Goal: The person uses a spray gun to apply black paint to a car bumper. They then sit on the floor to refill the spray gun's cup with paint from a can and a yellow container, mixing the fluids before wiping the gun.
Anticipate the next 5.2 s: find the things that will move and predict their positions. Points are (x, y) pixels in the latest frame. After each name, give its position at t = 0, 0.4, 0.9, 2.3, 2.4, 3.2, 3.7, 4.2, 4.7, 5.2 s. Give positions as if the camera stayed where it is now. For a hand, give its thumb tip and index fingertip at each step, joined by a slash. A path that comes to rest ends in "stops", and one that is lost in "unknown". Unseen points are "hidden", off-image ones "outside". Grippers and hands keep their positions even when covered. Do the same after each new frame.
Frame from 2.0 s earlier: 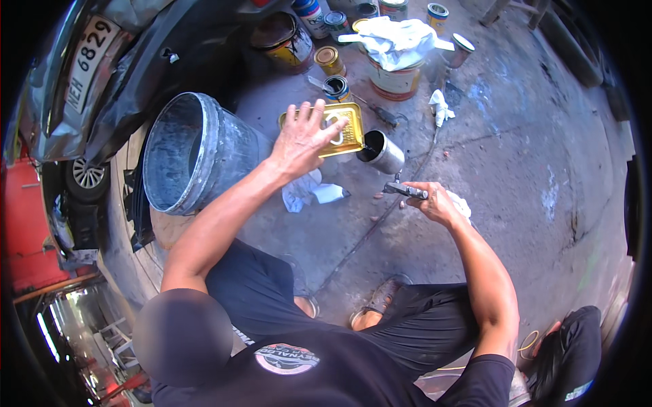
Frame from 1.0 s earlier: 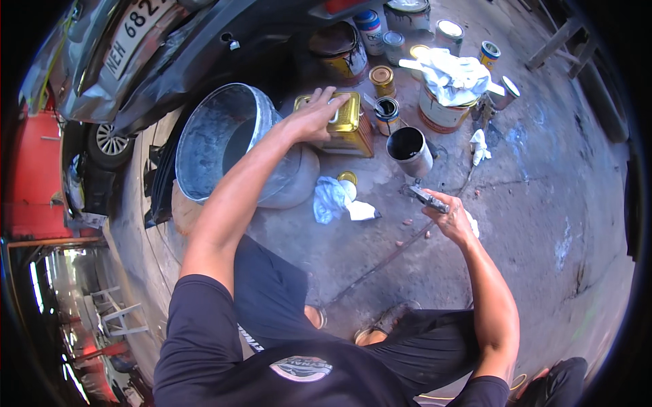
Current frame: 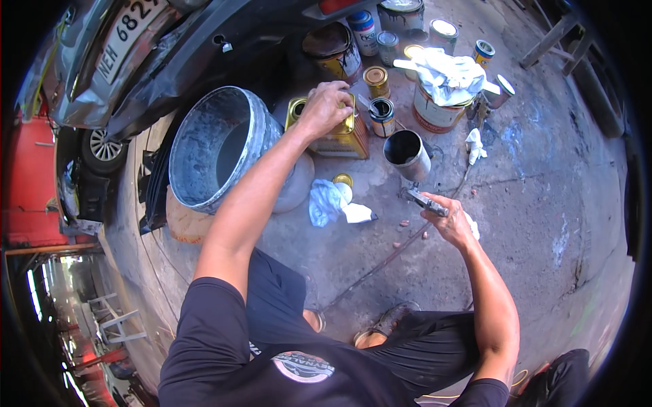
spray gun with metal cup: (416, 186) (417, 189) (423, 192) (414, 203) (413, 203) (414, 202) (430, 190) (431, 193) (422, 194) (414, 206)
round metal cup lid: hidden hidden hidden (360, 171) (373, 170) (385, 171) (411, 149) (411, 150) (402, 154) (392, 165)
small white crumpled paper with dark tip: (358, 213) (358, 213) (358, 213) (358, 213) (358, 213) (358, 213) (366, 214) (358, 173) (357, 167) (357, 167)
pale blue-white rag: (327, 201) (327, 201) (327, 201) (327, 201) (327, 201) (327, 201) (327, 201) (327, 201) (339, 200) (512, 214)
left hand: (351, 110)/(349, 106) (312, 79)/(310, 70) (330, 186)/(334, 172) (371, 191)/(354, 158) (378, 191)/(365, 154) (388, 191)/(384, 150) (354, 223)/(357, 204) (353, 177)/(348, 173) (333, 204)/(324, 191) (381, 188)/(375, 165)
right hand: (425, 216)/(423, 195) (425, 217)/(424, 196) (433, 220)/(431, 201) (427, 228)/(423, 208) (426, 227)/(421, 208) (421, 226)/(420, 208) (438, 219)/(436, 198) (439, 220)/(437, 200) (434, 221)/(431, 201) (425, 227)/(419, 211)

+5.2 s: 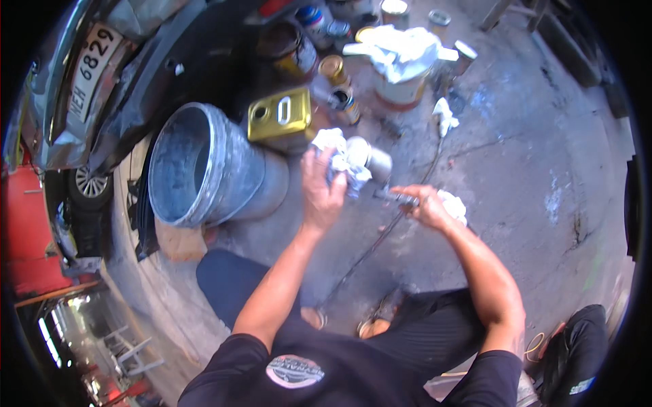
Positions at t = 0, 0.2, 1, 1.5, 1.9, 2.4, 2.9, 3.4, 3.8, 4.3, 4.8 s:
round metal cup lid: (356, 152) hidden hidden hidden hidden hidden hidden hidden hidden (360, 161) (368, 132)
pale blue-white rag: (340, 161) (352, 144) (379, 144) (382, 178) (446, 224) (420, 180) (414, 144) (411, 149) (445, 162) (394, 161) (358, 161)
left hand: (343, 176)/(333, 155) (356, 157)/(346, 137) (383, 156)/(368, 134) (379, 163)/(363, 143) (387, 160)/(375, 132) (384, 161)/(371, 137) (389, 151)/(380, 130) (395, 154)/(387, 130) (381, 174)/(390, 159) (381, 123)/(387, 133) (332, 135)/(350, 125)
right hand: (401, 207)/(392, 192) (392, 211)/(383, 195) (397, 217)/(391, 195) (395, 222)/(389, 202) (395, 218)/(390, 197) (395, 221)/(388, 199) (398, 212)/(393, 192) (404, 213)/(398, 192) (402, 217)/(392, 196) (408, 209)/(398, 189) (401, 207)/(394, 185)

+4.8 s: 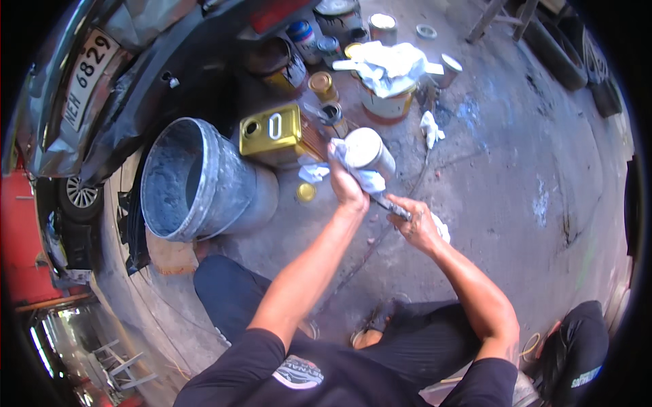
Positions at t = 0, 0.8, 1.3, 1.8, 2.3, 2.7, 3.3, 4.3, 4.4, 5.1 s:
spray gun with metal cup: (380, 191) (371, 203) (380, 205) (365, 209) (364, 217) (366, 196) (361, 209) (356, 215) (357, 222) (362, 212)
round metal cup lid: (362, 147) hidden hidden hidden (316, 209) (335, 164) hidden hidden hidden (333, 185)
pale blue-white rag: (361, 175) (355, 161) (365, 159) (358, 177) (357, 180) (348, 202) (342, 173) (340, 176) (329, 185) (333, 171)
left hand: (326, 149)/(344, 140) (373, 172)/(361, 146) (377, 174)/(367, 144) (360, 198)/(363, 180) (365, 187)/(366, 190) (313, 163)/(336, 155) (354, 188)/(344, 158) (352, 192)/(357, 174) (350, 205)/(358, 191) (316, 148)/(351, 160)
right hand: (393, 220)/(387, 198) (386, 227)/(380, 208) (385, 228)/(379, 206) (385, 231)/(372, 212) (397, 234)/(374, 215) (388, 218)/(374, 197) (380, 234)/(368, 212) (377, 240)/(365, 220) (382, 243)/(366, 222) (385, 232)/(372, 212)

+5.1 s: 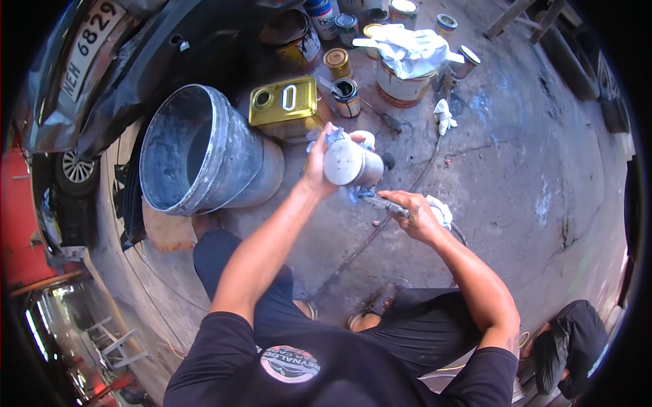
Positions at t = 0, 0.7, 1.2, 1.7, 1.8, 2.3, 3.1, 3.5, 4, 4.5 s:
spray gun with metal cup: (371, 191) (368, 180) (383, 174) (372, 185) (371, 186) (378, 182) (380, 187) stops
round metal cup lid: (342, 162) (364, 132) (392, 124) (369, 151) (366, 153) (366, 146) (349, 162) (348, 165) (337, 144) (317, 137)
pale blue-white rag: (345, 148) (330, 168) (324, 178) (335, 188) (333, 191) (313, 186) (296, 196) stops
left hand: (329, 122)/(364, 137) (329, 139)/(349, 132) (331, 161)/(331, 150) (361, 179)/(357, 176) (361, 182)/(358, 179) (322, 181)/(320, 178) (360, 185)/(346, 140) (354, 187)/(345, 145) (335, 166)/(336, 127) (302, 142)/(319, 119)

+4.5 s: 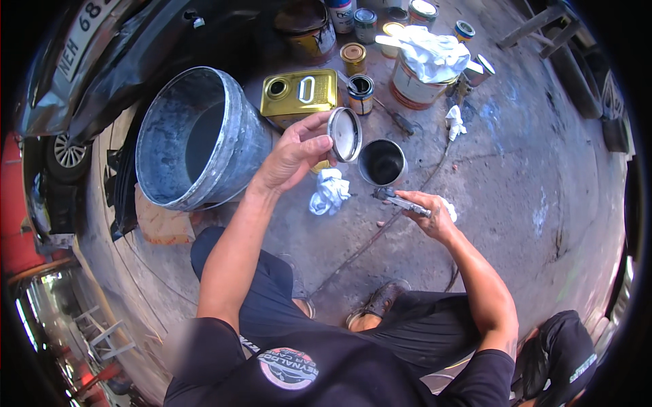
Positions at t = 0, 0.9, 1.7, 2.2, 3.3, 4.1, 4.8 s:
spray gun with metal cup: (389, 190) (422, 161) (441, 167) (435, 173) (427, 187) stops
round metal cup lid: (344, 134) (330, 187) stops
small open can of black paint: (361, 94) (361, 94) (372, 119) (374, 169) stops
flat metal stirring stick: (347, 81) (347, 81) (359, 108) (361, 165) (350, 165) (352, 176) (348, 176)
left hand: (330, 139)/(344, 115) (378, 134)/(348, 110) (385, 131)/(363, 116) (389, 185)/(363, 157) (358, 157)/(355, 158) (356, 184)/(364, 178) (355, 186)/(363, 181)
right hand: (406, 213)/(398, 192) (432, 193)/(431, 170) (447, 201)/(447, 178) (448, 205)/(444, 182) (444, 209)/(440, 200) (450, 207)/(442, 197) (451, 212)/(444, 190)

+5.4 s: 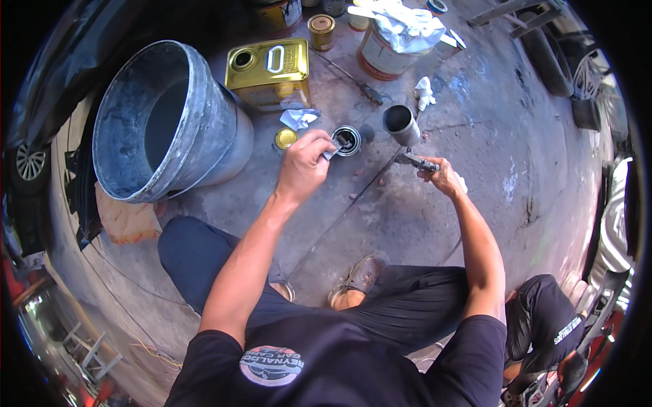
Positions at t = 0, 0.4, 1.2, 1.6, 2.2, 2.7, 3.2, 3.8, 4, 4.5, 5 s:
round metal cup lid: (297, 161) (297, 161) (297, 161) (303, 164) (299, 151) (301, 135) (265, 69) (260, 69) stops
pale blue-white rag: (293, 166) (293, 166) (293, 166) (293, 166) (293, 166) (293, 166) (293, 166) (296, 169) (315, 171) (366, 112) (351, 91)
flat metal stirring stick: (334, 149) (339, 149) (351, 170) (365, 170) (366, 168) (370, 167) (372, 166) (367, 155) (360, 143) (365, 119) (363, 147)
left hand: (325, 157)/(334, 147) (326, 161)/(337, 150) (351, 206)/(361, 193) (307, 181)/(302, 156) (294, 156)/(298, 143) (316, 151)/(293, 123) (281, 89)/(259, 62) (296, 177)/(297, 162) (310, 165)/(303, 153) (369, 115)/(366, 118) (346, 77)/(354, 83)
right hand: (424, 176)/(421, 162) (422, 177)/(420, 163) (365, 181)/(358, 191) (378, 184)/(374, 193) (387, 186)/(388, 193) (392, 186)/(392, 189) (395, 184)/(395, 187) (385, 174)/(384, 182) (375, 165)/(370, 172) (369, 153)/(362, 161) (374, 174)/(367, 182)

